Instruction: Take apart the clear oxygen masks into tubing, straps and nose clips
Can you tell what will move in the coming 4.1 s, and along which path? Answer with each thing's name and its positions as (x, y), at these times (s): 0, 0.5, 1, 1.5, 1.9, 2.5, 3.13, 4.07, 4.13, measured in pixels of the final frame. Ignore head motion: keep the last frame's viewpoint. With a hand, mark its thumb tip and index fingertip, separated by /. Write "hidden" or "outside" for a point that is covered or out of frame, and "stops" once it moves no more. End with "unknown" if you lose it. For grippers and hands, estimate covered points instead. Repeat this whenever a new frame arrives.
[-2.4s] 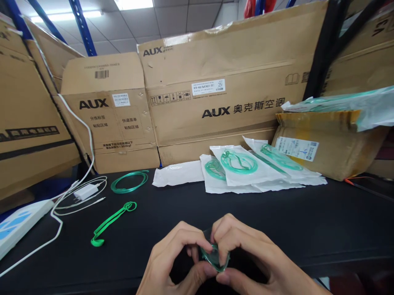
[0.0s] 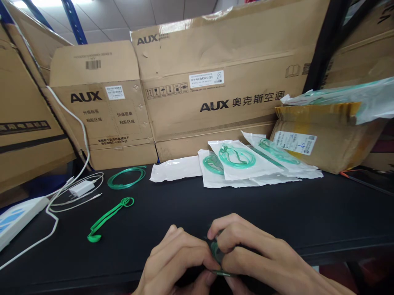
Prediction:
clear oxygen mask: (215, 252) (216, 258) (220, 260) (212, 254) (212, 252) (209, 251) (209, 242) (216, 216) (216, 215)
green elastic strap: (108, 216) (108, 216) (108, 216) (108, 216) (108, 216) (108, 216) (108, 216) (122, 202) (120, 202)
left hand: (211, 265)/(211, 267) (211, 272)/(213, 273) (212, 284)/(210, 267) (208, 260)/(210, 268) (208, 263)/(213, 275) (205, 253)/(210, 270) (210, 252)/(207, 254) (124, 197)/(129, 191) (125, 199)/(132, 196)

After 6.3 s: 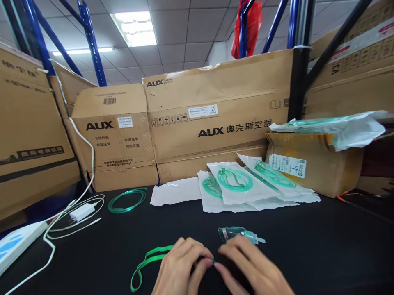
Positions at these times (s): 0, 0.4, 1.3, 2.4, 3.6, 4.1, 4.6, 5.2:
clear oxygen mask: (239, 234) (222, 228) (216, 238) (210, 249) (210, 256) (208, 254) (209, 259) (212, 243)
green elastic strap: (148, 261) (145, 262) (143, 264) (141, 269) (183, 272) (186, 269) (181, 271) (193, 258)
left hand: (205, 257)/(213, 263) (205, 254)/(211, 260) (204, 254)/(209, 262) (211, 266)/(208, 242) (199, 264)/(205, 253) (197, 263)/(202, 252) (203, 258)/(213, 245) (183, 249)/(190, 224)
right hand: (229, 254)/(217, 256) (222, 233)/(217, 220) (214, 244)/(211, 232) (213, 251)/(211, 261) (226, 236)/(228, 247) (238, 222)/(237, 230) (219, 269)/(205, 257) (208, 271)/(205, 222)

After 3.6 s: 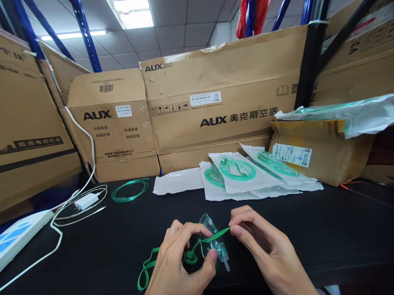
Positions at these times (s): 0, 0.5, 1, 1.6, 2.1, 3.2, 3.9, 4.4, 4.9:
clear oxygen mask: (214, 241) (213, 240) (213, 243) (216, 229) (216, 229) (221, 228) (221, 234) (219, 242) (223, 259)
green elastic strap: (190, 256) (192, 253) (187, 255) (197, 243) (199, 244) (213, 241) (213, 247) (214, 253) (197, 233)
left hand: (204, 248)/(209, 238) (202, 247)/(206, 237) (207, 242)/(217, 231) (188, 234)/(194, 211) (199, 245)/(204, 241) (196, 234)/(201, 231) (195, 235)/(201, 235) (199, 239)/(203, 240) (200, 244)/(209, 251)
right hand: (231, 222)/(233, 233) (243, 209)/(242, 216) (223, 253)/(210, 242) (213, 255)/(209, 209) (217, 256)/(207, 213) (221, 257)/(219, 218) (223, 269)/(215, 225) (227, 266)/(212, 234) (217, 242)/(210, 242)

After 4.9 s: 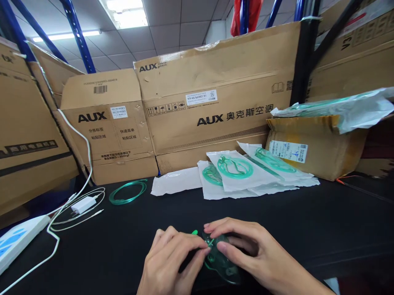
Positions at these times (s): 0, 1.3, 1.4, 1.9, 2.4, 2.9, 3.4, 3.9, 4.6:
clear oxygen mask: (220, 258) (225, 237) (224, 237) (223, 237) (212, 232) (208, 229) (204, 229) (208, 226) (239, 208)
green elastic strap: (195, 234) (188, 235) (190, 235) (204, 242) (201, 235) (201, 232) (204, 228) (197, 228) (201, 229)
left hand: (198, 244)/(206, 251) (149, 221)/(148, 217) (170, 225)/(170, 214) (209, 237)/(218, 233) (200, 237)/(208, 230) (198, 234)/(204, 231) (193, 232)/(199, 228) (202, 230)/(203, 231) (175, 251)/(174, 252)
right hand: (214, 242)/(208, 242) (220, 228)/(223, 239) (220, 229)/(222, 240) (221, 231)/(220, 236) (225, 226)/(227, 231) (231, 220)/(232, 224) (241, 216)/(241, 218) (224, 221)/(218, 209) (242, 207)/(235, 190)

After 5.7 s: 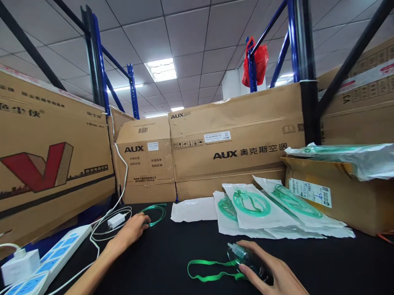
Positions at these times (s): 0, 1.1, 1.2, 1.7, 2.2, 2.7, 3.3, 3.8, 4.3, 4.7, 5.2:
clear oxygen mask: (247, 259) (266, 256) (266, 256) (266, 256) (266, 256) (278, 224) (239, 262) (240, 276) (240, 281) (243, 286) (243, 285)
green elastic strap: (212, 271) (234, 254) (234, 254) (234, 254) (234, 254) (247, 250) (237, 286) outside outside outside outside
coiled green tubing: (151, 216) (176, 259) (177, 260) (179, 283) (184, 276) (192, 269) (194, 253) (197, 255) stops
left hand: (152, 224)/(151, 223) (174, 225)/(172, 224) (180, 224)/(180, 222) (190, 246)/(193, 247) (180, 277)/(186, 271) (198, 292)/(198, 294) (209, 270)/(214, 273) (207, 269)/(213, 271) (207, 273)/(213, 275) (209, 275)/(214, 270) (209, 279)/(215, 277)
right hand: (239, 261)/(233, 243) (184, 275)/(185, 272) (186, 275)/(184, 280) (196, 280)/(190, 287) (258, 245)/(257, 226) (261, 222)/(263, 211) (227, 265)/(224, 253) (229, 279)/(222, 262) (229, 286)/(219, 266) (226, 283)/(223, 277) (224, 290)/(220, 277)

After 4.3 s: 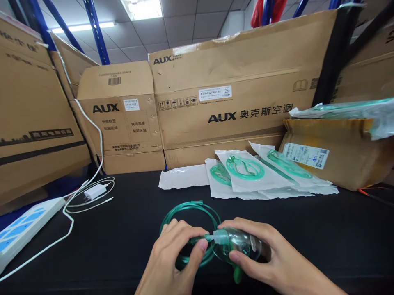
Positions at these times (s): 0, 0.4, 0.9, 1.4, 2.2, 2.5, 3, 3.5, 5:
green elastic strap: (238, 273) (243, 279) (241, 281) (240, 279) (243, 284) (242, 282) (239, 273) (238, 274) (239, 278)
left hand: (201, 239)/(208, 240) (203, 240)/(209, 236) (203, 244)/(210, 243) (205, 246)/(212, 242) (206, 251)/(212, 243) (206, 251)/(211, 243) (206, 252)/(213, 242) (205, 248)/(207, 245) (204, 249)/(209, 243)
right hand: (226, 251)/(215, 232) (223, 249)/(219, 241) (221, 256)/(216, 241) (220, 253)/(215, 240) (221, 259)/(218, 246) (223, 262)/(219, 248) (223, 256)/(216, 231) (221, 260)/(214, 232) (220, 257)/(214, 238)

